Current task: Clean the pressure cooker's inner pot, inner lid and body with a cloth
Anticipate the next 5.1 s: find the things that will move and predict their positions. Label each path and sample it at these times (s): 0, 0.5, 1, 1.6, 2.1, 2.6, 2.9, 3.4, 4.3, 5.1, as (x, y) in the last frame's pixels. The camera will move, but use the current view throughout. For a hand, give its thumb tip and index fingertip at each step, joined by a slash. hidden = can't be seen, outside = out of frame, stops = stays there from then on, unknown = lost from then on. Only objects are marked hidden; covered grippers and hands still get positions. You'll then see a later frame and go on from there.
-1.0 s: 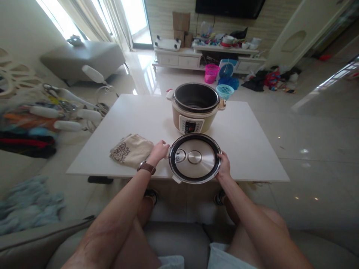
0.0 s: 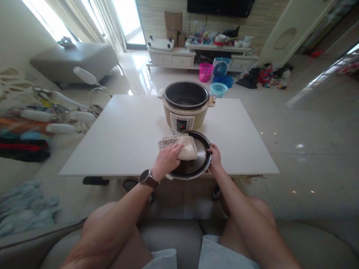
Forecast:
beige patterned cloth: (179, 147) (185, 149) (189, 150) (185, 138) (188, 146) (184, 138) (186, 149) (180, 138) (186, 151) (186, 151)
left hand: (176, 157)/(183, 149) (184, 163)/(191, 148) (190, 164)/(201, 156) (176, 150)/(180, 137) (187, 159)/(195, 148) (172, 144)/(178, 133) (182, 160)/(196, 150) (170, 133)/(171, 131) (184, 163)/(200, 156) (184, 162)/(197, 162)
right hand: (208, 148)/(208, 144) (207, 144)/(208, 145) (206, 142)/(206, 142) (204, 142)/(203, 139) stops

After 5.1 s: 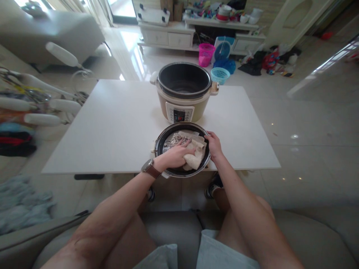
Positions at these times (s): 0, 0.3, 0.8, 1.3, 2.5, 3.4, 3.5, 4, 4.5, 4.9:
beige patterned cloth: (186, 148) (172, 133) (185, 146) (169, 133) (186, 148) (177, 146) (177, 147) (189, 153) (183, 146) (186, 148)
left hand: (183, 159)/(197, 158) (165, 129)/(165, 125) (184, 162)/(196, 150) (164, 128)/(163, 127) (180, 160)/(197, 158) (174, 158)/(188, 149) (176, 160)/(188, 150) (188, 166)/(200, 155) (181, 158)/(196, 147) (178, 160)/(193, 165)

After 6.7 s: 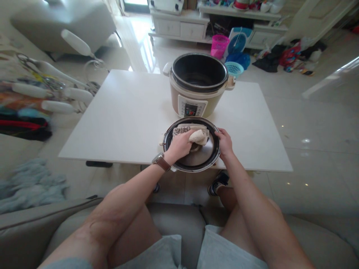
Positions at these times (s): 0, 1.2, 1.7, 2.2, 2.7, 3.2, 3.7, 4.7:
beige patterned cloth: (192, 135) (192, 144) (185, 137) (188, 140) (200, 142) (191, 124) (193, 138) (194, 138)
left hand: (189, 141)/(199, 132) (182, 147)/(193, 147) (179, 148)/(194, 143) (188, 154)/(199, 146) (197, 155)/(211, 146) (179, 134)/(188, 117) (193, 150)/(205, 142) (195, 151)/(206, 143)

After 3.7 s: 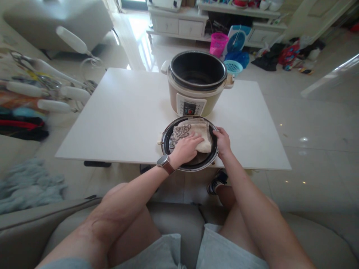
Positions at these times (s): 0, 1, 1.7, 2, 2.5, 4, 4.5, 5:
beige patterned cloth: (192, 137) (193, 137) (193, 138) (193, 137) (193, 137) (193, 125) (190, 133) (191, 140)
left hand: (192, 149)/(204, 141) (194, 150)/(205, 142) (194, 150)/(205, 142) (195, 150)/(205, 143) (195, 150)/(204, 141) (183, 139)/(199, 128) (182, 143)/(189, 140) (189, 152)/(194, 150)

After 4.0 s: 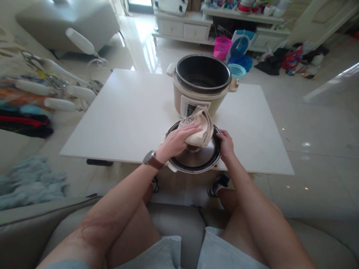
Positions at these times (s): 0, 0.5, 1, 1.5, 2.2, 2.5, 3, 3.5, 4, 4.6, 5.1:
round metal pressure cooker lid: (194, 146) (193, 146) (193, 145) (193, 146) (194, 146) (193, 145) (194, 146) (193, 147) (193, 147) (195, 145) (201, 147)
beige patterned cloth: (197, 127) (193, 135) (195, 142) (200, 141) (199, 145) (199, 146) (193, 129) (204, 126) (211, 130) (245, 124) (208, 129)
left hand: (186, 140)/(202, 130) (185, 144)/(192, 142) (192, 154)/(197, 152) (200, 152)/(208, 146) (196, 154)/(207, 154) (193, 156)/(201, 156) (187, 122)/(196, 124) unknown
right hand: (217, 133)/(216, 132) (217, 133)/(216, 131) (217, 133)/(216, 131) (217, 132)/(216, 131) (218, 133)/(216, 132) (218, 133)/(217, 132) (217, 133)/(216, 131) (233, 123)/(222, 122) (229, 130)/(220, 126) (259, 128)/(259, 115) (205, 140)/(204, 137)

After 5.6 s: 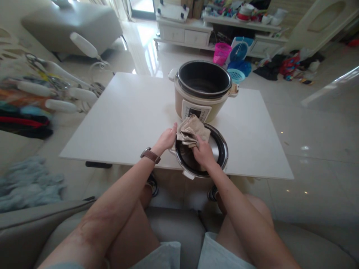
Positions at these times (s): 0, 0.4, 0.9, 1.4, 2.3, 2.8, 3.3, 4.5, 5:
beige patterned cloth: (192, 131) (204, 138) (215, 128) (201, 152) (216, 142) (200, 139) (207, 140) (208, 141) (196, 149)
left hand: (178, 123)/(179, 138) (183, 128)/(179, 139) (182, 131)/(180, 139) (183, 130)/(181, 139) (183, 130)/(181, 139) (186, 129)/(184, 139) (184, 131)/(182, 139) stops
right hand: (193, 145)/(189, 137) (211, 147)/(206, 142) (220, 144)/(216, 135) (205, 155)/(197, 153) (225, 144)/(220, 143) (201, 156)/(191, 141) (210, 152)/(203, 148) (211, 149)/(204, 148) (197, 160)/(190, 156)

